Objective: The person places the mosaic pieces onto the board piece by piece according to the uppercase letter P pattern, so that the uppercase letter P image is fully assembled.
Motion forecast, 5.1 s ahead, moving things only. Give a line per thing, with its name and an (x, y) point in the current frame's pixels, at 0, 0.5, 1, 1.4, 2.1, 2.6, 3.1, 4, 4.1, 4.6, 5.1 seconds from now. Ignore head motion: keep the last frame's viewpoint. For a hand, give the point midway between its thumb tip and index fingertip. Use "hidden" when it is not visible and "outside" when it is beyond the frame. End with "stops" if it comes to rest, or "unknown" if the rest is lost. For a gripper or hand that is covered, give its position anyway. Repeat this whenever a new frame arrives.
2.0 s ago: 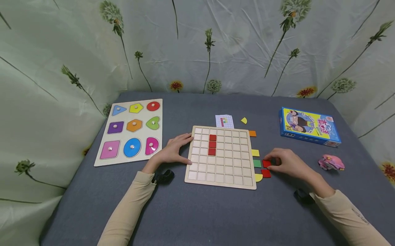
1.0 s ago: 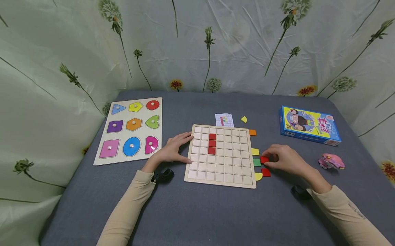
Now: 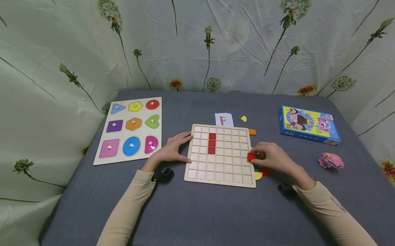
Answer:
red square tile: (251, 157) (242, 156) (236, 157) (228, 157) (223, 157) (216, 158) (213, 158) stops
right hand: (249, 159) (239, 159) (233, 159) (225, 159) (220, 159) (214, 160) (210, 160) (209, 159) (211, 158) (222, 157) (232, 159)

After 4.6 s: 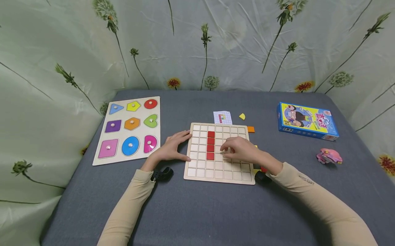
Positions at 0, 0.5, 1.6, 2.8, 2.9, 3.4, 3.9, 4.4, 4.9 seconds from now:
red square tile: (264, 169) (264, 169) (264, 169) (264, 168) (264, 168) (265, 167) (264, 166) (261, 165) (253, 164)
right hand: (221, 155) (231, 157) (253, 161) (261, 168) (261, 169) (262, 170) (263, 169) (259, 168) (251, 167)

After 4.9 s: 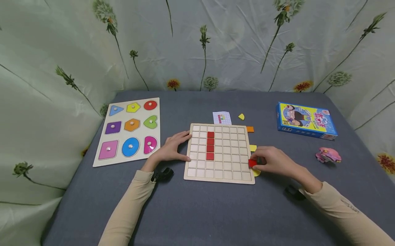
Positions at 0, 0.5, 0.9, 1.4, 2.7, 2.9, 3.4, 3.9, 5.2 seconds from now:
red square tile: (252, 163) (243, 162) (237, 162) (228, 162) (214, 165) (212, 164) (210, 164) stops
right hand: (251, 166) (240, 165) (234, 165) (226, 165) (212, 167) (211, 167) (208, 167) (208, 165) (230, 147)

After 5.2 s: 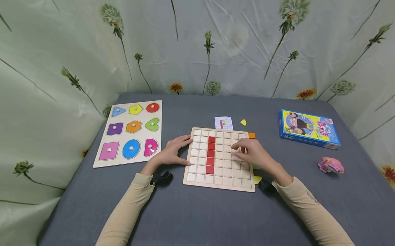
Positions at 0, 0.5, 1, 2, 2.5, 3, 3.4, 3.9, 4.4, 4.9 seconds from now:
orange square tile: (252, 135) (252, 135) (252, 135) (252, 136) (253, 137) (254, 137) (256, 136) (252, 137) (244, 139) (238, 141)
right hand: (231, 152) (238, 145) (244, 141) (250, 137) (252, 138) (253, 138) (254, 136) (249, 138) (242, 140) (236, 142)

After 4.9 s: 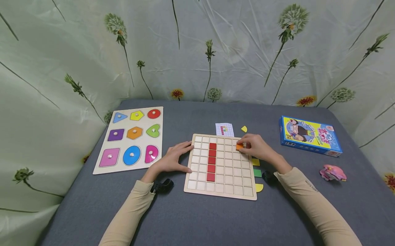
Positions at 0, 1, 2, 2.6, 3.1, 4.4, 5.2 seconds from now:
orange square tile: (239, 147) (228, 148) (224, 148) (220, 148) stops
right hand: (237, 148) (226, 149) (221, 149) (218, 149) (217, 148) (238, 152) (248, 160)

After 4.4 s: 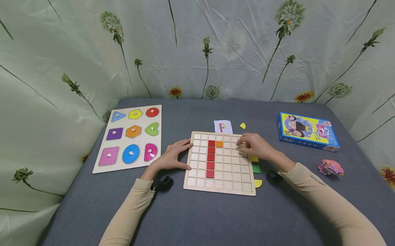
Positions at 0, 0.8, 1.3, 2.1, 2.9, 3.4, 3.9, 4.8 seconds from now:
green square tile: (256, 169) (256, 169) (256, 169) (256, 169) (257, 169) (259, 168) (256, 166) (247, 164)
right hand: (236, 149) (246, 157) (251, 163) (254, 169) (255, 171) (257, 169) (254, 168) (244, 165)

